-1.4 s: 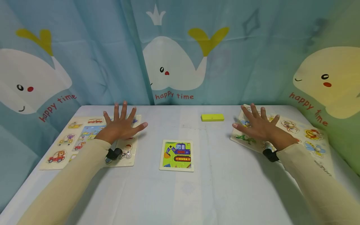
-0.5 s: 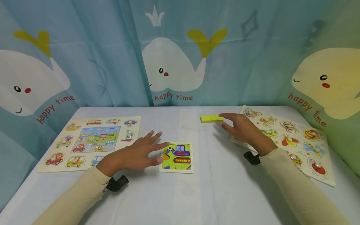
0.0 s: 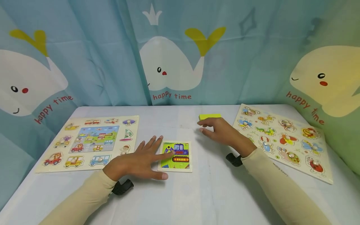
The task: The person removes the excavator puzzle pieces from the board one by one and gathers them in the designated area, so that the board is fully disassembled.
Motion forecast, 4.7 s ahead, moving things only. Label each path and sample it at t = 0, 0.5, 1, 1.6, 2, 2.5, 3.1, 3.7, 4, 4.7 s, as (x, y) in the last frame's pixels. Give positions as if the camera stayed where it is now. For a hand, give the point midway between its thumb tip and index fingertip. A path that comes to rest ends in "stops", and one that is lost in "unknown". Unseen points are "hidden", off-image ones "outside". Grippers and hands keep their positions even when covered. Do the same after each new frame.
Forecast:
green jigsaw corner piece with excavator arm joint: (168, 148) (168, 148) (168, 148) (169, 148) (169, 148) (169, 148) (169, 148) (169, 147) (169, 147) (173, 142)
right hand: (207, 127) (193, 131) (179, 142) (175, 144) (175, 143) (174, 144) (176, 144) (174, 143) (174, 145) (179, 138)

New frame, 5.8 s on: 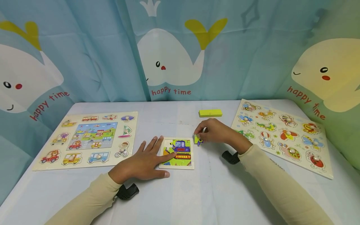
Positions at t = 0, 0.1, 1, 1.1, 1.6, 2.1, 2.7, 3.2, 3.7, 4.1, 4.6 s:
right hand: (204, 136) (205, 137) (206, 138) (205, 137) (199, 129) (185, 132) (182, 142) stops

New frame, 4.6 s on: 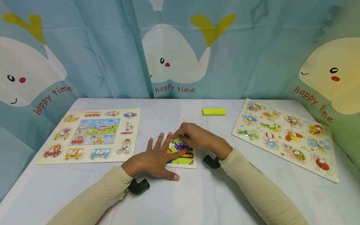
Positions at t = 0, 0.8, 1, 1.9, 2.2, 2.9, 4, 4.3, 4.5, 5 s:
green jigsaw edge piece with blue cab window: (178, 142) (179, 141) (180, 140) (194, 136) (201, 137) (212, 140) (216, 141) stops
right hand: (184, 139) (186, 139) (187, 137) (201, 134) (209, 135) (219, 138) (222, 139) (223, 138) (223, 135) (215, 133)

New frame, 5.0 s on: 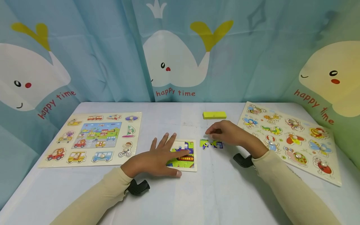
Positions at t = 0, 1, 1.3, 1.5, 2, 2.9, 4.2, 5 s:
green jigsaw corner piece with purple cab edge: (190, 145) (190, 145) (191, 145) (190, 146) (190, 146) (188, 145) (204, 143) (222, 143)
right hand: (216, 136) (197, 139) (195, 142) (194, 144) (193, 146) (194, 144) (210, 140) (227, 138)

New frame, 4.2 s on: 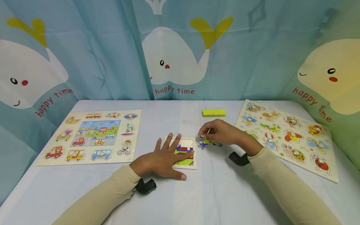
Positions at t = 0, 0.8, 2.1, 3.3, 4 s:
green jigsaw corner piece with purple cab edge: (204, 141) (221, 141) (230, 143) stops
right hand: (209, 138) (227, 136) (232, 134) (190, 135) (179, 145)

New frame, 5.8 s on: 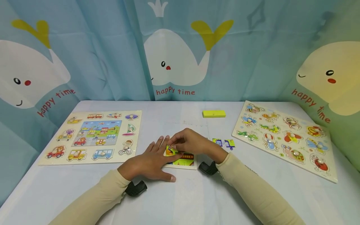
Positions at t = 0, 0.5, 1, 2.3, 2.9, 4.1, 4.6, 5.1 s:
green jigsaw edge piece with orange bucket: (171, 150) (172, 144) (182, 144) (205, 152) stops
right hand: (177, 147) (179, 138) (190, 139) (211, 149) (210, 144) (190, 143) stops

